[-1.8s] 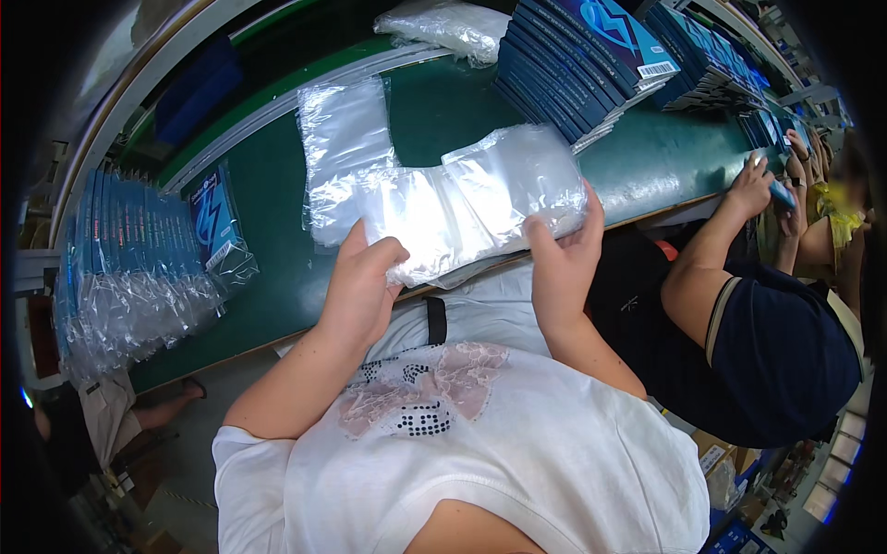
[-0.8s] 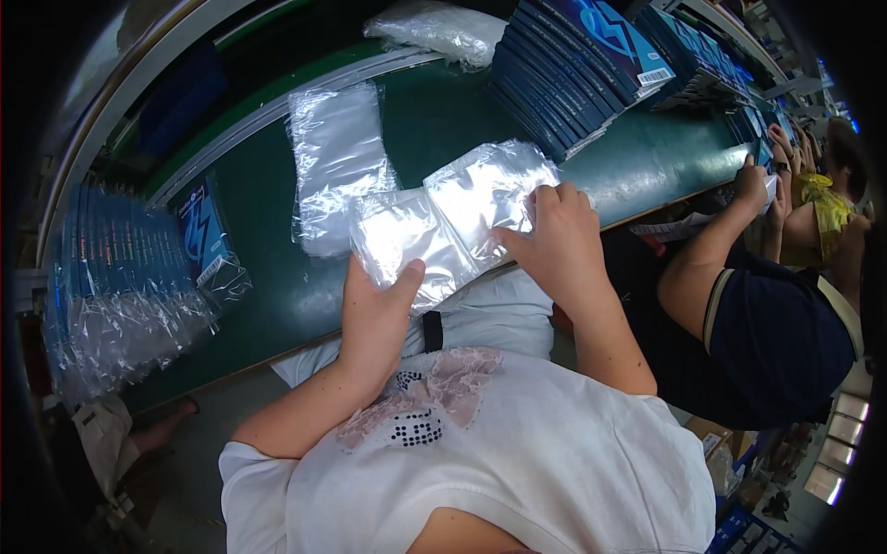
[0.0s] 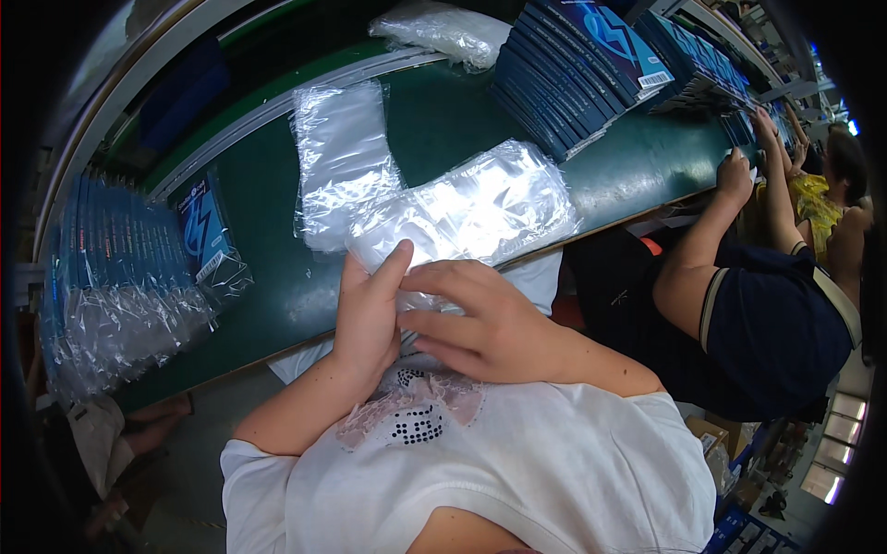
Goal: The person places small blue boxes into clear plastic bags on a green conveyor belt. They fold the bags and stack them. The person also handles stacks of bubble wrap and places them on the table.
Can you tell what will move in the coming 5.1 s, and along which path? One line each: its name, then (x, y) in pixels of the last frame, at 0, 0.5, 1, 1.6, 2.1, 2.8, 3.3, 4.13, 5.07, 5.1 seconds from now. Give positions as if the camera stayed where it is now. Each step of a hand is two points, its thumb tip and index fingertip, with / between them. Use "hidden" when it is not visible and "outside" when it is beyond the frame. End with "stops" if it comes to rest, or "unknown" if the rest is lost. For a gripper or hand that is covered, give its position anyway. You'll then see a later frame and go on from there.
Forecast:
stack of clear plastic bags: (457, 224) (455, 224) (445, 226) (389, 266) (329, 143) (346, 156) (341, 156) (343, 169) stops
left hand: (405, 241)/(401, 224) (417, 248)/(402, 219) (417, 254)/(400, 226) (331, 262)/(330, 201) (286, 68)/(235, 58) (317, 159)/(288, 144) (311, 191)/(281, 151) (357, 241)/(296, 198) (308, 146)/(301, 148) (306, 152)/(296, 154)
right hand: (432, 345)/(411, 318) (518, 225)/(530, 192) (509, 235)/(541, 183) (440, 292)/(391, 246) (345, 159)/(342, 147) (369, 142)/(390, 103) (385, 191)/(388, 138) (320, 90)/(326, 70) (344, 126)/(364, 128) (345, 129)/(366, 129)

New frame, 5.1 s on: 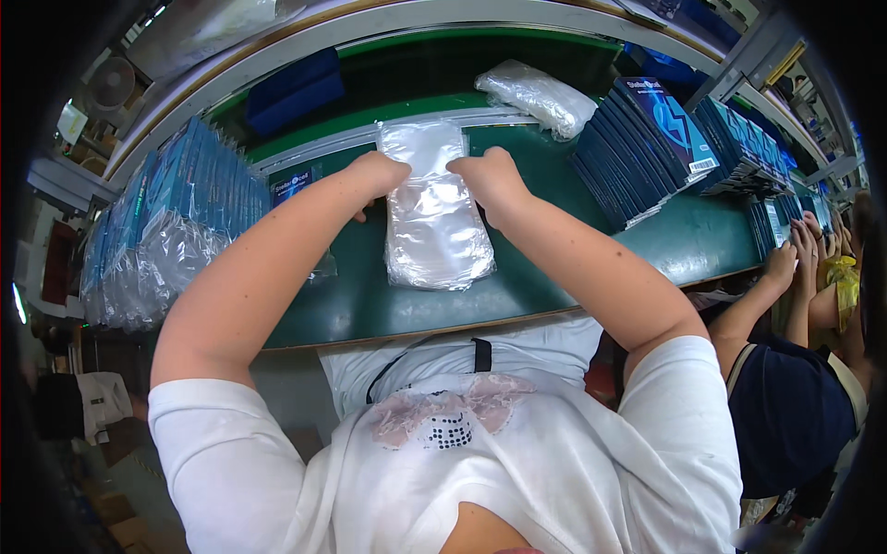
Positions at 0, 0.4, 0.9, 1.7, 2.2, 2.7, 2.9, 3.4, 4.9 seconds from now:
stack of clear plastic bags: (434, 204) (440, 218) (431, 188) (441, 195) (438, 193) (442, 191) (443, 193) (442, 196) (423, 228)
left hand: (406, 176)/(393, 176) (431, 176)/(419, 190) (426, 176)/(398, 182) (417, 186)/(391, 188) (422, 170)/(383, 183) (427, 204)/(376, 158) (432, 212)/(380, 165) (472, 293)/(458, 221) (418, 188)/(409, 198)
right hand: (446, 165)/(461, 170) (444, 168)/(453, 176) (451, 176)/(454, 176) (456, 169)/(459, 184) (452, 168)/(465, 156) (444, 149)/(456, 158) (457, 138)/(476, 93) (425, 141)/(426, 123) (436, 197)/(443, 202)

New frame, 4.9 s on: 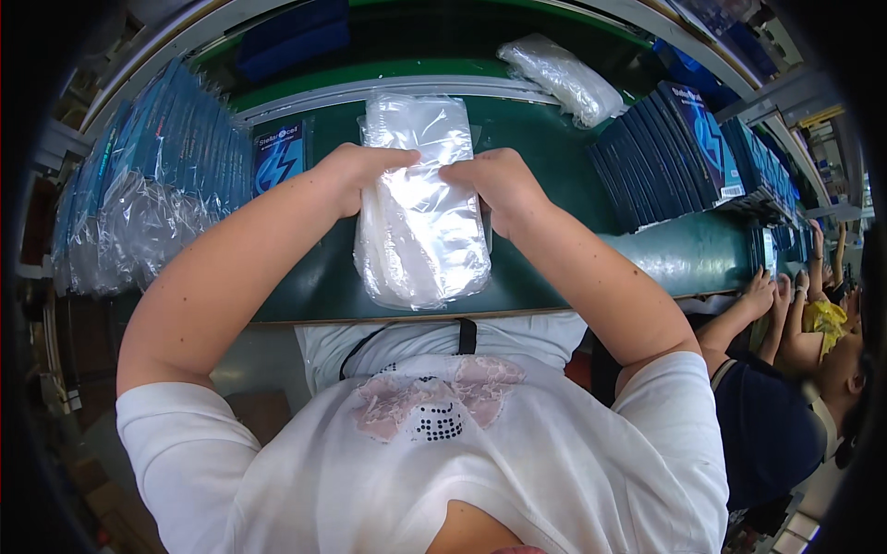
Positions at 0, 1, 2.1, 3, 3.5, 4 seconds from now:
stack of clear plastic bags: (421, 201) (421, 132) (458, 128) (461, 128) (459, 127) (448, 125)
left hand: (422, 156)/(408, 165) (401, 94)/(390, 86) (426, 162)/(415, 111) (426, 147)/(413, 114) (431, 134)/(413, 108) (369, 56)/(368, 63)
right hand: (442, 169)/(447, 175) (452, 173)/(442, 154) (526, 105)/(537, 119) (491, 89)/(512, 83) (468, 142)/(511, 111) (458, 149)/(496, 106)

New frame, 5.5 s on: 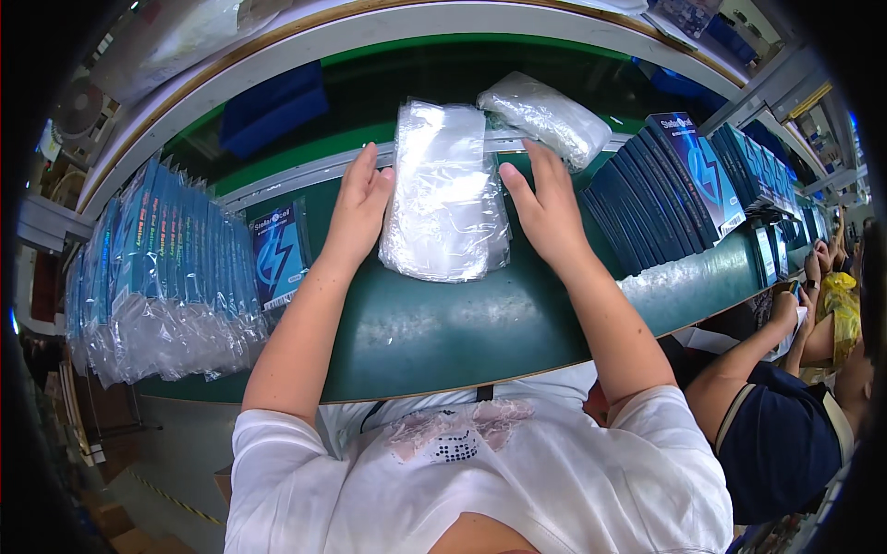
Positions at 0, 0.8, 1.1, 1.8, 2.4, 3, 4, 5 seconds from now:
wrapped bundle of plastic bags: (546, 118) (546, 118) (546, 118) (522, 104) (407, 98) (424, 124) stops
blue battery box: (701, 172) (701, 172) (701, 172) (701, 172) (701, 172) (701, 172) (522, 244) (539, 289)
left hand: (389, 172)/(375, 148) (472, 288)/(478, 214) (456, 279)/(446, 226) (469, 283)/(456, 220) (466, 281)/(457, 218) (431, 253)/(436, 230) (438, 261)/(435, 229) (476, 282)/(465, 252)
right hand: (500, 172)/(522, 150) (469, 198)/(495, 140) (439, 107)/(447, 79) (542, 129)/(550, 85) (472, 102)/(446, 74) (688, 135)/(719, 89) (554, 235)/(542, 217) (593, 312)/(593, 271)

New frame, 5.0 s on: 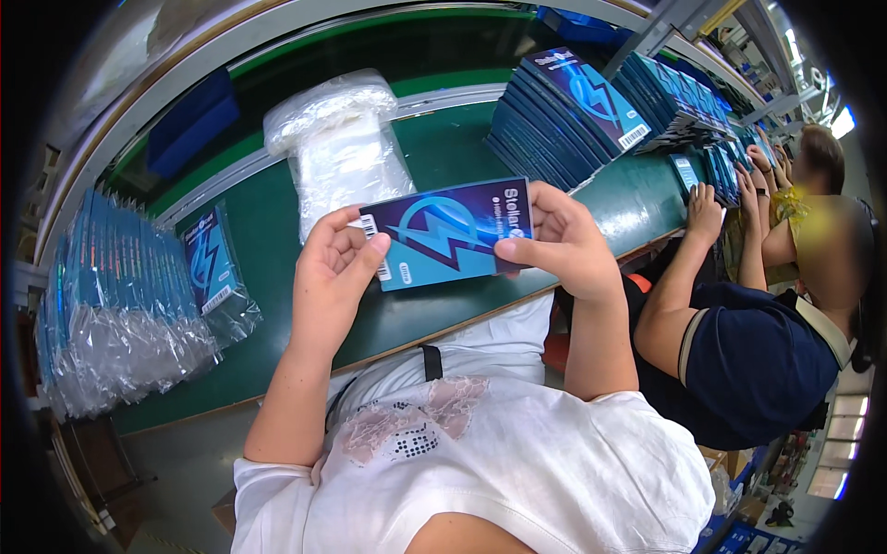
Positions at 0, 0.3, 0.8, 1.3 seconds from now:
blue battery box: (448, 234) (463, 225) (607, 93) (569, 95)
left hand: (379, 238)/(368, 213) (409, 249)/(404, 238) (458, 268)/(452, 238) (486, 195)/(473, 196)
right hand: (503, 242)/(499, 204) (530, 198)/(524, 179) (626, 77)/(661, 37) (611, 74)/(586, 86)

